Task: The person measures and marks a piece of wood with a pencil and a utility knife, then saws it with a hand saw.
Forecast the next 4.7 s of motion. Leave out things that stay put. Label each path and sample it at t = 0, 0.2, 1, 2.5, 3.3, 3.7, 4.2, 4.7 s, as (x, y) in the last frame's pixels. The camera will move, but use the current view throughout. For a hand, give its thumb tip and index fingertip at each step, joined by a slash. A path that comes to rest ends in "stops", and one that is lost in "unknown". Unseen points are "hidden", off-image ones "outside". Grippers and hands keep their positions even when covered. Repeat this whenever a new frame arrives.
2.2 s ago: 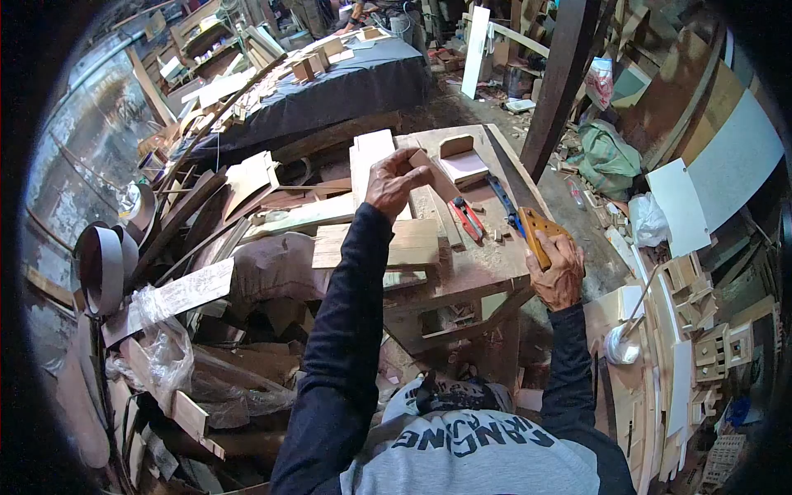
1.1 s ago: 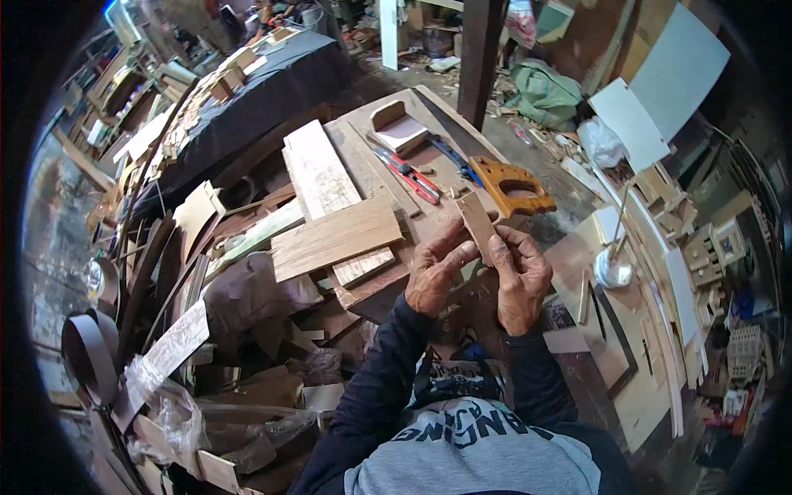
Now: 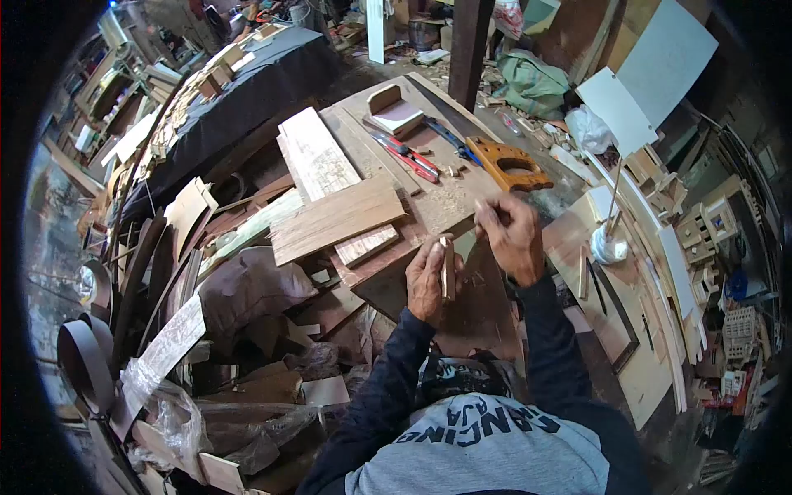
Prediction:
small flat wood piece: (448, 267) (444, 282) (421, 275) (451, 247) (495, 319) (499, 311) (492, 316) (492, 321)
L-shaped wooden assembly with white panel: (394, 109) (394, 109) (328, 142) (328, 157) stops
reddish-brown sanding block: hidden hidden hidden (462, 221) (530, 301) (529, 302) (513, 315) (508, 319)
left hand: (436, 243)/(453, 238) (435, 258)/(453, 254) (414, 250)/(428, 248) (435, 215)/(444, 218) (491, 297)/(497, 285) (488, 295)/(493, 295) (475, 294)/(479, 302) (471, 300)/(474, 308)
right hand: (479, 205)/(480, 209) (430, 142)/(438, 132) (327, 164)/(353, 126) (475, 243)/(471, 204) (541, 304)/(526, 289) (529, 317)/(532, 279) (527, 321)/(512, 296) (521, 329)/(511, 314)

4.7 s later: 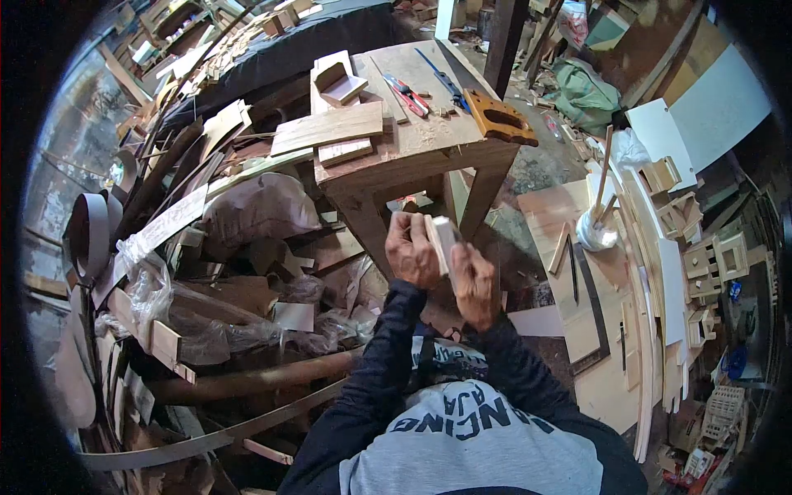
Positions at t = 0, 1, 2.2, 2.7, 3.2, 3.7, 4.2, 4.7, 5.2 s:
small flat wood piece: (434, 244) (438, 231) (442, 201) (476, 193) (448, 213) (419, 241) (449, 229) (441, 227) (435, 230)
reddish-brown sanding block: (447, 243) (449, 241) (430, 232) (426, 230) (426, 236) (412, 225) (426, 234) (427, 229) (430, 215)
left hand: (416, 214)/(419, 226) (424, 225)/(445, 220) (400, 205)/(441, 199) (385, 203)/(424, 193) (379, 208)/(421, 199) (370, 208)/(409, 196) (387, 204)/(422, 198) (390, 203)/(433, 193) (391, 197)/(433, 190)
right hand: (455, 253)/(455, 243) (459, 241)/(476, 209) (446, 216)/(453, 211) (484, 194)/(467, 194) (455, 218)/(453, 205) (430, 259)/(426, 237) (451, 244)/(448, 225) (437, 233)/(452, 220) (437, 227)/(446, 229)

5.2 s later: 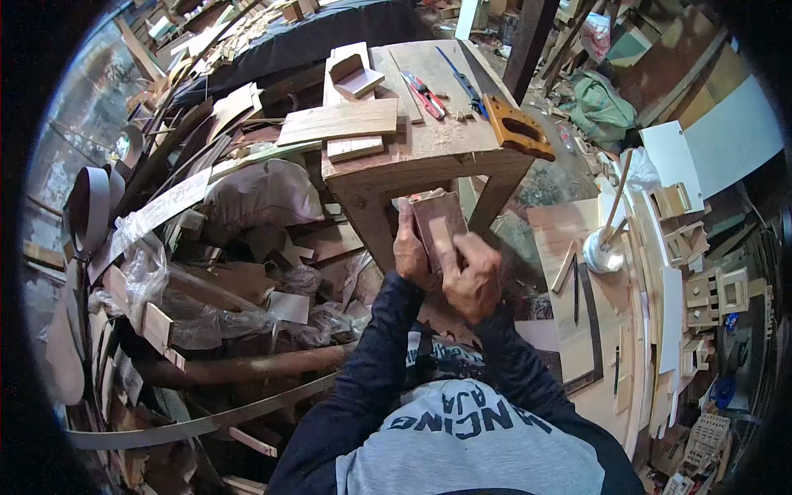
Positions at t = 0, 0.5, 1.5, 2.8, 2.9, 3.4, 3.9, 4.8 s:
small flat wood piece: (442, 241) (437, 225) (442, 137) (427, 122) (425, 120) (430, 121) (434, 147) (464, 125)
reddish-brown sanding block: (438, 223) (428, 192) (364, 151) (388, 161) (388, 162) (391, 174) (390, 142) (374, 76)
left hand: (399, 201)/(443, 196) (394, 187)/(436, 181) (395, 184)/(401, 168) (406, 183)/(409, 170) (403, 182)/(407, 173) (404, 187)/(409, 190) (373, 150)/(409, 153) (373, 96)/(390, 100)
right hand: (445, 238)/(453, 240) (442, 226)/(448, 231) (449, 135)/(440, 123) (443, 113)/(426, 109) (441, 110)/(423, 107) (441, 111)/(428, 105) (430, 137)/(448, 118) (467, 107)/(460, 104)

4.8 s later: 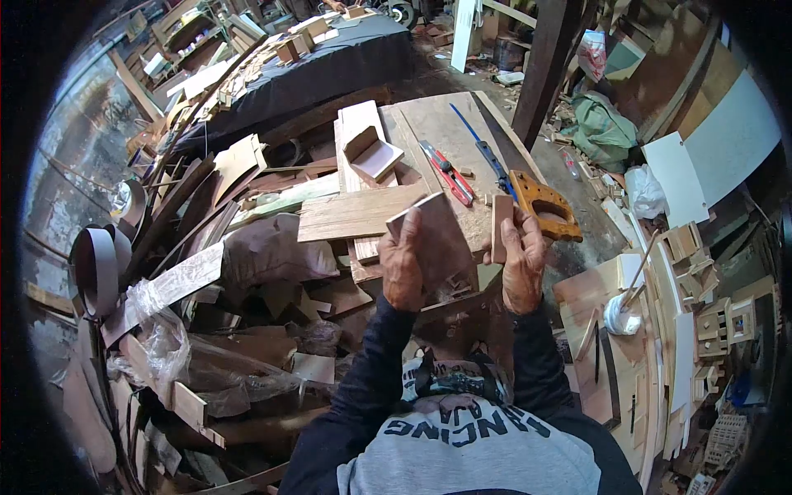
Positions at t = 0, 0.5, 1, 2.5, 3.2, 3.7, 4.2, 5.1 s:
small flat wood piece: (501, 228) (495, 227) (505, 225) (615, 367) stops
L-shaped wooden assembly with white panel: (372, 152) (372, 152) (372, 152) (372, 152) (372, 152) (372, 152) (374, 153) (621, 347)
reddish-brown sanding block: (432, 240) (439, 221) (430, 212) (618, 415) (616, 445) stops
left hand: (409, 212)/(424, 205) (416, 190)/(412, 179) (407, 179)/(405, 168) (612, 390)/(610, 382) (593, 373)/(589, 375) (459, 269)/(461, 259) (357, 152)/(337, 139) (629, 335)/(630, 326)
right hand: (507, 216)/(498, 207) (504, 213)/(487, 213) (503, 224)/(505, 207) (613, 437)/(644, 420) (614, 467)/(635, 446) (510, 271)/(513, 258) (403, 156)/(411, 147) (628, 373)/(631, 366)

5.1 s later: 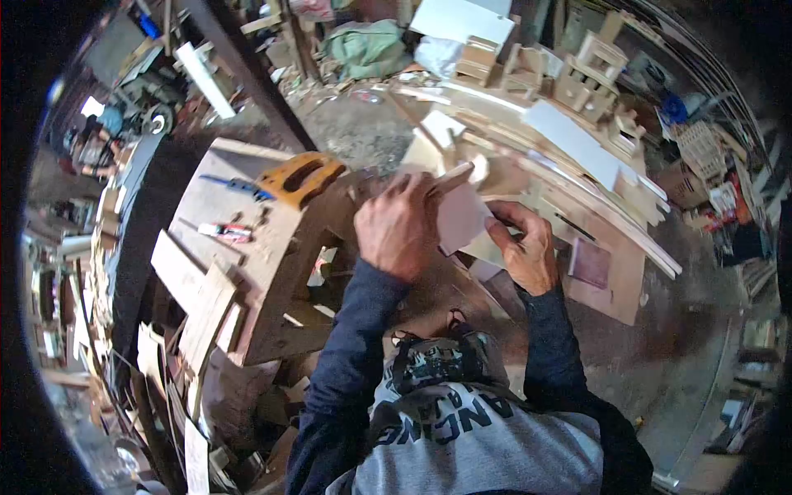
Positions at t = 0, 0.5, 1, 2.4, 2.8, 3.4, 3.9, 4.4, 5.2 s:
small flat wood piece: (513, 210) (513, 210) (513, 210) (511, 208) (400, 255) (257, 278) (238, 261) (239, 261) (246, 258)
L-shaped wooden assembly with white panel: (458, 208) (565, 160) (579, 134) (576, 138) (576, 138) hidden hidden hidden hidden
wide light-brown wooden board: (207, 318) (207, 318) (207, 318) (207, 318) (207, 318) (207, 318) (203, 322) (204, 320) (172, 308)
left hand: (434, 197)/(427, 189) (557, 139)/(555, 133) (567, 116)/(567, 107) (420, 260)/(409, 231) (386, 262)/(373, 238) (197, 315)/(181, 307) (226, 309)/(204, 289) (229, 308)/(200, 287) (167, 324)/(165, 298)
right hand: (490, 220)/(491, 210) (586, 197)/(591, 183) (597, 164)/(602, 155) (525, 217)/(530, 199) (409, 279)/(411, 254) (252, 309)/(250, 286) (227, 282)/(229, 263) (221, 286)/(220, 265) (228, 273)/(220, 258)

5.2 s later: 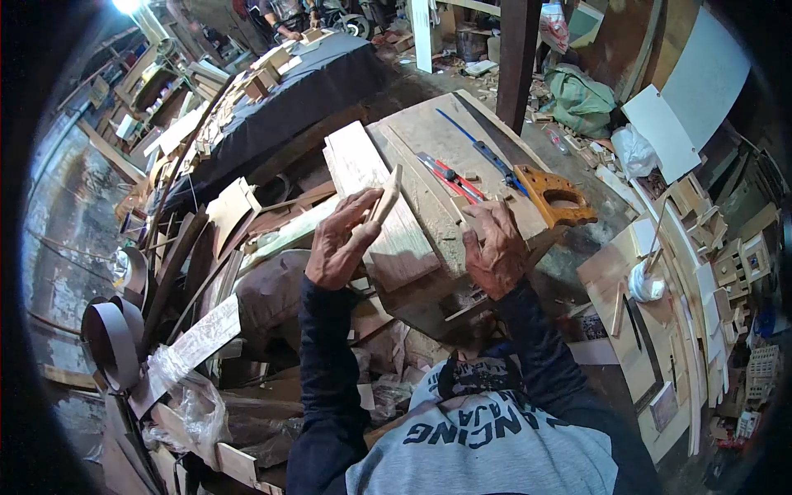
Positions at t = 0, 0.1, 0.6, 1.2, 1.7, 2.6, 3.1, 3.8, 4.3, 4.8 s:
small flat wood piece: (470, 223) (467, 215) (469, 216) (472, 218) (457, 222) (440, 223) (439, 218) (440, 219) (440, 222) (437, 226)
wide light-brown wooden board: (381, 210) (369, 225) (370, 237) (399, 221) (375, 261) stops
left hand: (378, 225)/(379, 194) (356, 226)/(368, 200) (337, 223)/(374, 221) (396, 232)/(404, 209) (430, 252)/(414, 208) (448, 249)/(417, 193) (446, 245)/(424, 202) (446, 248)/(425, 204) (446, 247)/(426, 202) (441, 251)/(424, 203)
right hand: (469, 229)/(471, 209) (471, 228)/(477, 209) (475, 233)/(483, 211) (476, 235)/(484, 213) (461, 239)/(469, 219) (458, 227)/(456, 222) (463, 229)/(457, 223) (467, 232)/(456, 226) (466, 231)/(456, 228) (438, 223)/(451, 238)

